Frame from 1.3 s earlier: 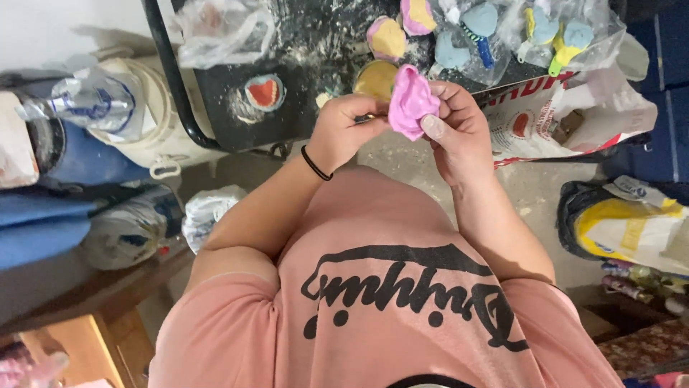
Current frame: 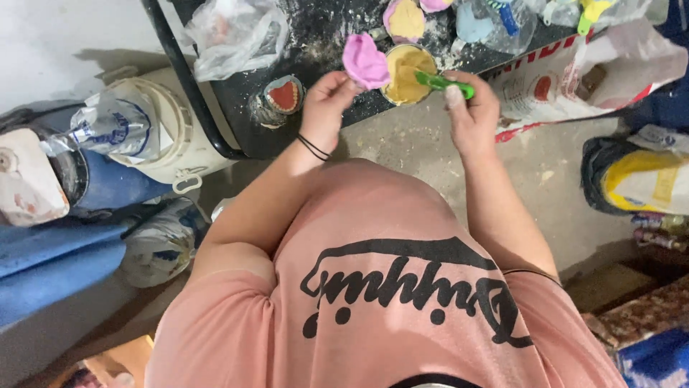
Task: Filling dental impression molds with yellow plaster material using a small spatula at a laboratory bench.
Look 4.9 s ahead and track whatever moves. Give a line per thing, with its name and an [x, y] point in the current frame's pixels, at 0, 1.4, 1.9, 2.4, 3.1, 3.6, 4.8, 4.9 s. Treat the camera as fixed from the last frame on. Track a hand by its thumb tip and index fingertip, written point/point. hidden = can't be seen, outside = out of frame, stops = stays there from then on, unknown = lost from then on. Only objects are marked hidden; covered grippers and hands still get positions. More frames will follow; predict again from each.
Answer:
pink dental impression mold: [365, 61] [402, 68] [404, 67] [398, 66] [342, 49] [369, 82] [386, 93] [385, 90]
green-handled spatula: [441, 83] [451, 98] [442, 100] [450, 102] [422, 102] [420, 86] [427, 80] [427, 77]
left hand: [357, 83]/[359, 83] [389, 91]/[388, 89] [390, 93]/[389, 92] [384, 90]/[384, 90] [336, 73]/[336, 72] [360, 102]/[363, 102] [374, 109]/[377, 105] [375, 108]/[377, 105]
right hand: [449, 89]/[447, 78] [463, 117]/[476, 102] [456, 128]/[460, 108] [470, 126]/[472, 109] [429, 104]/[431, 94] [426, 84]/[427, 80] [436, 71]/[439, 73] [435, 70]/[439, 72]

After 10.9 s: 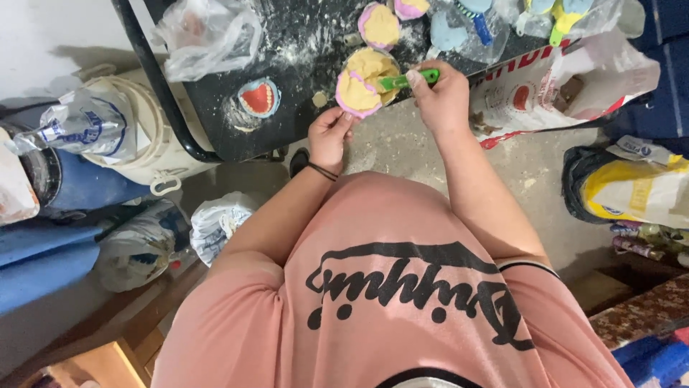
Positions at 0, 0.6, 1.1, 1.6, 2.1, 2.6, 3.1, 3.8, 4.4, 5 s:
pink dental impression mold: [357, 94] [356, 92] [357, 89] [358, 93] [349, 68] [343, 48] [362, 42] [339, 35] [342, 72] [335, 76]
green-handled spatula: [401, 81] [400, 82] [402, 79] [399, 82] [409, 75] [420, 26] [441, 55] [444, 78] [396, 103] [417, 85]
left hand: [349, 113]/[352, 111] [349, 113]/[351, 110] [349, 113]/[352, 110] [351, 112]/[353, 108] [334, 86]/[338, 91] [321, 61]/[326, 57] [341, 52]/[347, 46] [323, 56]/[327, 58] [329, 88]/[338, 81] [322, 95]/[325, 93]
right hand: [410, 71]/[416, 69] [410, 73]/[415, 73] [410, 75]/[415, 72] [411, 73]/[415, 72] [414, 71]/[418, 64] [439, 14]/[434, 10] [468, 40]/[464, 37] [467, 75]/[462, 66] [412, 103]/[407, 99] [451, 94]/[442, 89]

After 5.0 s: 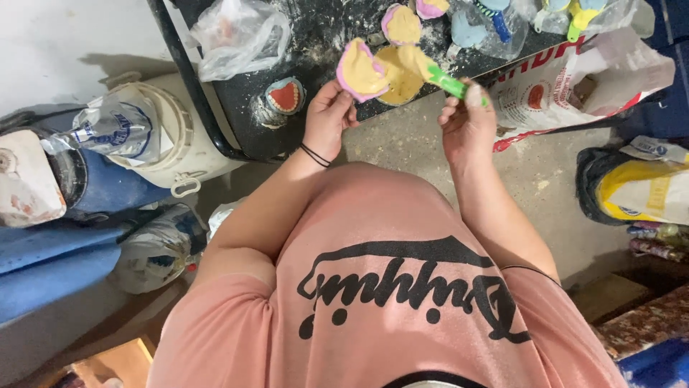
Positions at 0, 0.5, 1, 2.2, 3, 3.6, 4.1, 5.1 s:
pink dental impression mold: [362, 71] [391, 67] [394, 67] [378, 58] [359, 69] [382, 66] [388, 69] [391, 75]
green-handled spatula: [441, 79] [437, 91] [453, 78] [482, 68] [416, 100] [438, 80] [436, 93] [447, 73]
left hand: [349, 90]/[352, 88] [379, 90]/[377, 91] [382, 86]/[382, 88] [366, 85]/[369, 82] [354, 86]/[351, 86] [372, 89]/[373, 87] [376, 93]/[377, 92] [378, 94]/[379, 96]
right hand: [476, 86]/[466, 82] [446, 113]/[453, 95] [459, 94]/[462, 79] [509, 88]/[505, 76] [438, 98]/[433, 95] [459, 98]/[463, 85] [450, 110]/[449, 93] [455, 82]/[449, 74]

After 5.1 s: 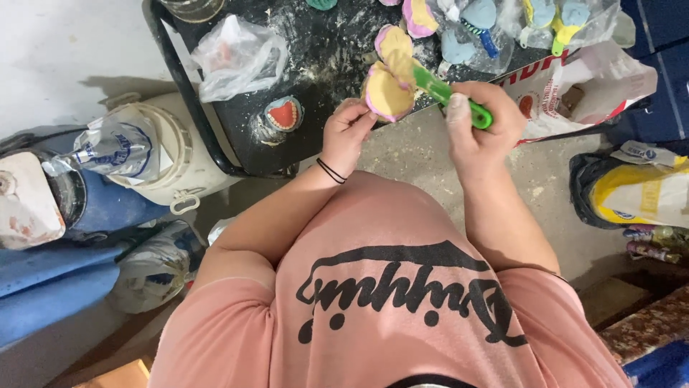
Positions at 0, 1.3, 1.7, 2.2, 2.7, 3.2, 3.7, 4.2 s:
pink dental impression mold: [388, 93] [370, 77] [353, 90] [358, 89] [368, 86] stops
green-handled spatula: [441, 92] [458, 91] [418, 101] [417, 116] [441, 102] [435, 116] [455, 108] [449, 107]
left hand: [375, 111]/[376, 113] [358, 102]/[359, 105] [347, 110]/[348, 107] [353, 107]/[347, 110] [357, 107]/[359, 102] [362, 107]/[365, 102] stops
right hand: [449, 100]/[443, 92] [475, 104]/[469, 94] [419, 104]/[420, 94] [438, 116]/[432, 110] [463, 116]/[465, 102] [451, 136]/[451, 121] [465, 131]/[467, 113] [470, 125]/[470, 111]

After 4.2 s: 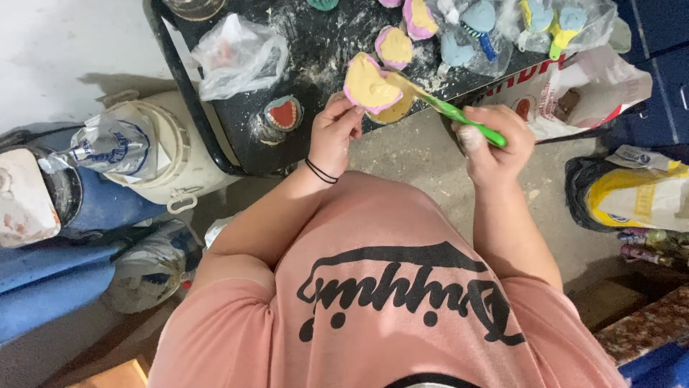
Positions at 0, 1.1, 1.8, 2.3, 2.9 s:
pink dental impression mold: [371, 84] [373, 83] [366, 85] [351, 25] [367, 9]
green-handled spatula: [447, 109] [435, 107] [448, 89] [417, 104] [421, 104]
left hand: [362, 106]/[364, 104] [363, 106]/[365, 101] [356, 107]/[358, 103] [340, 46]/[338, 39] [357, 23]/[357, 23]
right hand: [468, 127]/[468, 113] [446, 126]/[451, 110] [478, 96]/[471, 86] [444, 102]/[452, 86] [449, 103]/[455, 91]

